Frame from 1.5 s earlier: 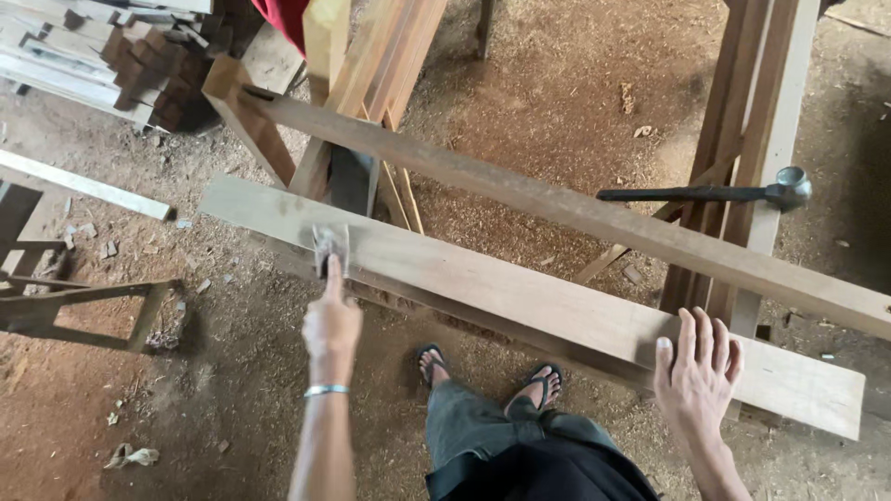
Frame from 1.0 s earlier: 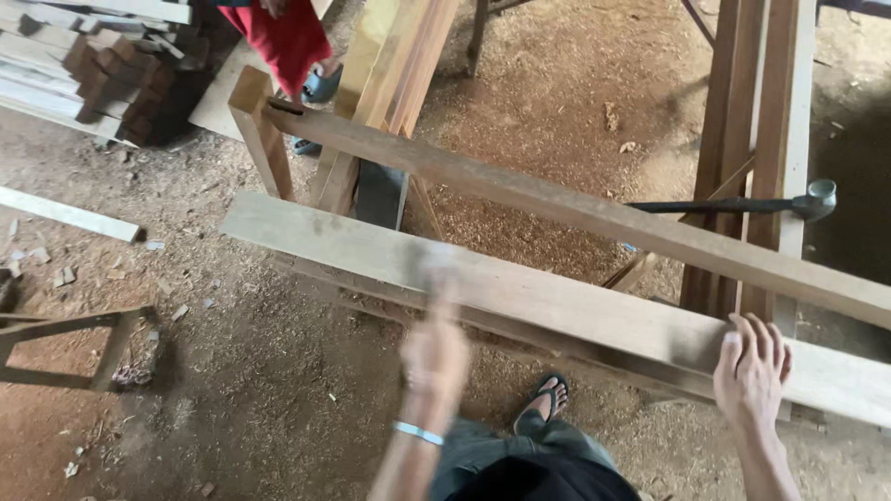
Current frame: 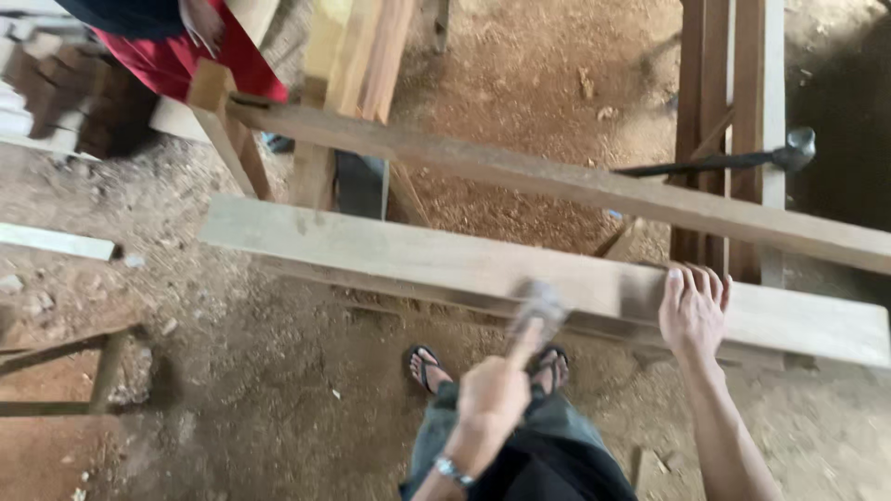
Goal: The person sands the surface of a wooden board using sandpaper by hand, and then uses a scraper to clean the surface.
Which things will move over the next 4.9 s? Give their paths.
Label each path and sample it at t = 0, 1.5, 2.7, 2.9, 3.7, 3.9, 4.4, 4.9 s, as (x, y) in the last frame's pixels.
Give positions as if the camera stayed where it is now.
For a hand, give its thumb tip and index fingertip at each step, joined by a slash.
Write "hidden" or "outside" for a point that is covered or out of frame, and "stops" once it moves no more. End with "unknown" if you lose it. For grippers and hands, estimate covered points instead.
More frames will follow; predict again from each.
scraper wrapped in sandpaper: (533, 320) (419, 265) (363, 255) (363, 266) (255, 219) (442, 259) (581, 342) (503, 285)
left hand: (519, 376)/(522, 323) (401, 312)/(426, 261) (363, 306)/(372, 257) (341, 310)/(366, 266) (271, 258)/(266, 223) (422, 304)/(439, 264) (525, 328)/(516, 355) (470, 340)/(489, 291)
right hand: (683, 276)/(680, 267) (691, 279)/(684, 276) (695, 287)/(690, 287) (696, 281)/(692, 281) (702, 279)/(697, 281) (684, 267)/(678, 268) (664, 249)/(659, 248) (679, 265)/(673, 265)

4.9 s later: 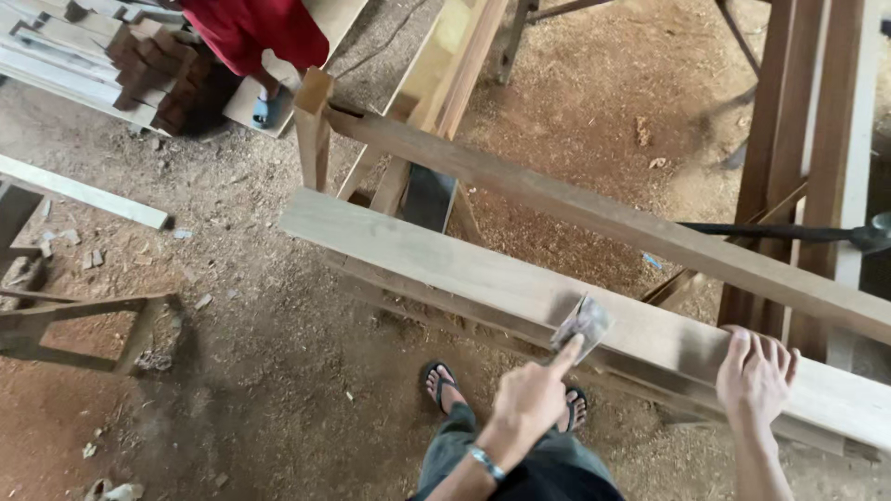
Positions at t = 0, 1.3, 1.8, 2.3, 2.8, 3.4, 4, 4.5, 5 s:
scraper wrapped in sandpaper: (576, 337) (473, 294) (447, 282) (399, 275) (371, 246) (524, 320) (531, 316) (368, 344) (393, 272)
left hand: (537, 387)/(561, 340) (485, 323)/(489, 288) (461, 319)/(460, 281) (430, 301)/(422, 277) (382, 263)/(379, 248) (494, 315)/(496, 327) (511, 298)/(512, 343) (384, 364)/(359, 329) (410, 327)/(403, 289)

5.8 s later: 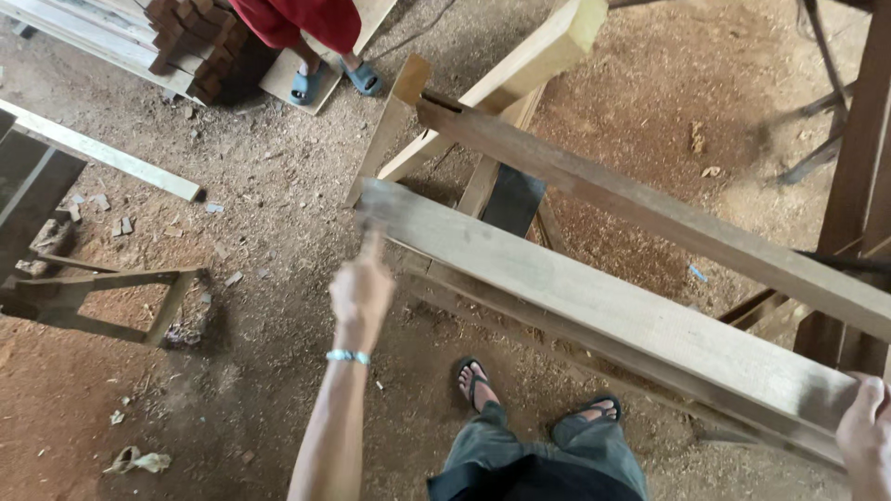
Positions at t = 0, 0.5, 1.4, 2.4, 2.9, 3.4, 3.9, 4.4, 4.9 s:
scraper wrapped in sandpaper: (374, 223) (394, 230) (667, 373) (554, 327) (517, 308) (500, 275) (438, 248) (376, 222) (558, 308)
left hand: (412, 265)/(406, 252) (410, 281)/(408, 255) (612, 406)/(647, 356) (506, 365)/(521, 310) (486, 340)/(497, 290) (478, 335)/(484, 281) (434, 304)/(438, 253) (374, 277)/(379, 231) (527, 354)/(553, 304)
right hand: (876, 384)/(848, 376) (886, 393)/(856, 387) (862, 382)/(837, 382) (603, 339)/(634, 309) (596, 337)/(630, 303) (600, 331)/(633, 296) (608, 328)/(639, 294) (619, 332)/(647, 297) (659, 334)/(669, 314)

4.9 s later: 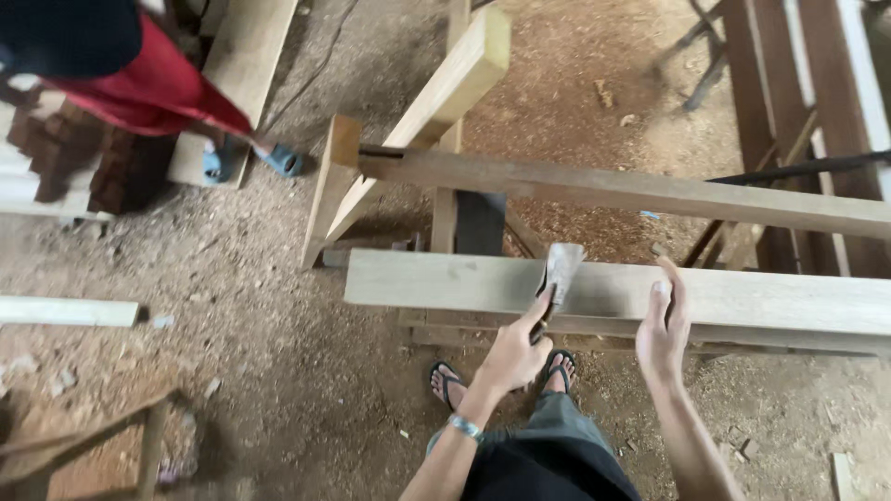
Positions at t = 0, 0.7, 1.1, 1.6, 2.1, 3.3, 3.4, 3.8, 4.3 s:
scraper wrapped in sandpaper: (553, 289) (567, 334) (630, 343) (704, 414) (726, 428) (752, 385) (745, 375) (770, 375) (739, 379)
wide pale wooden board: (620, 294) (620, 294) (620, 294) (620, 294) (620, 294) (638, 315) (628, 313) (650, 306) (634, 302)
left hand: (541, 341)/(547, 287) (574, 360)/(570, 324) (607, 382)/(620, 351) (536, 335)/(539, 287) (539, 328)/(528, 259) (572, 314)/(548, 267) (571, 313)/(548, 268) (566, 310)/(563, 270) (586, 315)/(584, 299)
right hand: (649, 282)/(651, 259) (597, 321)/(579, 318) (651, 351)/(644, 331) (725, 408)/(707, 399) (743, 417)/(726, 407) (786, 390)/(776, 385) (787, 381)/(776, 374) (783, 361)/(776, 353) (754, 372)/(740, 366)

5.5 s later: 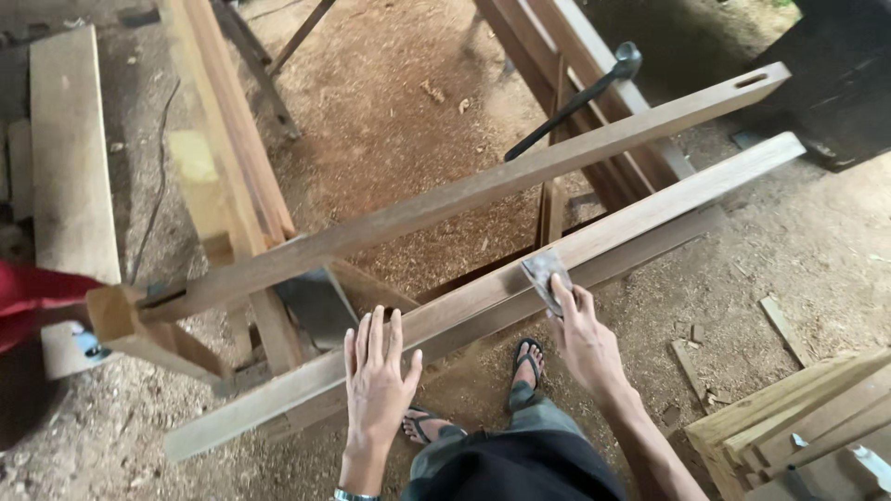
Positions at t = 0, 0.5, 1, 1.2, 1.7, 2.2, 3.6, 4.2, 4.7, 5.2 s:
scraper wrapped in sandpaper: (555, 294) (651, 288) (692, 217) (656, 200) (666, 179) (640, 207) outside outside (582, 107) (526, 161)
wide pale wooden board: (494, 292) (553, 271) (570, 255) (542, 265) (536, 261) (558, 252) (458, 8) (418, 33) (436, 11) (436, 11)
long brown beam with mortise slots: (473, 191) (473, 191) (473, 191) (473, 191) (473, 191) (473, 191) (473, 191) (473, 191) (473, 191) (493, 149)
short wooden post with orange end: (153, 338) (153, 338) (153, 338) (153, 338) (153, 338) (153, 338) (153, 338) (153, 338) (153, 338) (207, 307)
left hand: (418, 352)/(394, 309) (469, 327)/(431, 296) (504, 304)/(473, 274) (497, 298)/(469, 263) (470, 318)/(454, 276) (476, 327)/(466, 289) (381, 67)/(381, 11) (416, 43)/(397, 11) (332, 194)/(313, 168) (168, 259)/(152, 266)
right hand: (555, 312)/(563, 275) (646, 281)/(647, 258) (679, 227)/(683, 193) (666, 213)/(661, 179) (647, 230)/(630, 183) (654, 223)/(649, 212) outside (548, 14)/outside (568, 120)/(562, 87) (531, 160)/(515, 133)

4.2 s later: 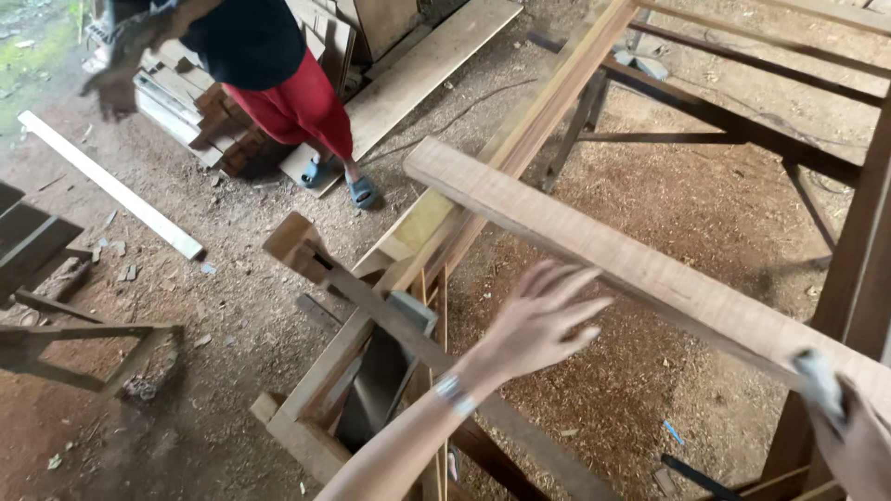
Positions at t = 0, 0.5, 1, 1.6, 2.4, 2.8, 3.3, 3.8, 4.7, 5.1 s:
scraper wrapped in sandpaper: (833, 404) outside (594, 496) (608, 492) outside outside outside outside outside outside
wide pale wooden board: (654, 281) (665, 308) stops
long brown beam with mortise slots: (480, 404) (480, 404) (568, 468) (581, 486) outside outside outside outside outside outside
short wooden post with orange end: (313, 259) (313, 259) (318, 276) (343, 274) (371, 299) (372, 315) stops
left hand: (591, 333)/(602, 299) (412, 338)/(421, 311) (317, 240)/(308, 233) (357, 255)/(344, 219) (392, 303)/(380, 268) (420, 398)/(418, 354) outside outside/(485, 478) outside/(489, 467) outside/(500, 495)
right hand: (800, 411)/(831, 383) outside outside/(617, 462) (596, 495)/(601, 483) outside outside outside outside outside outside

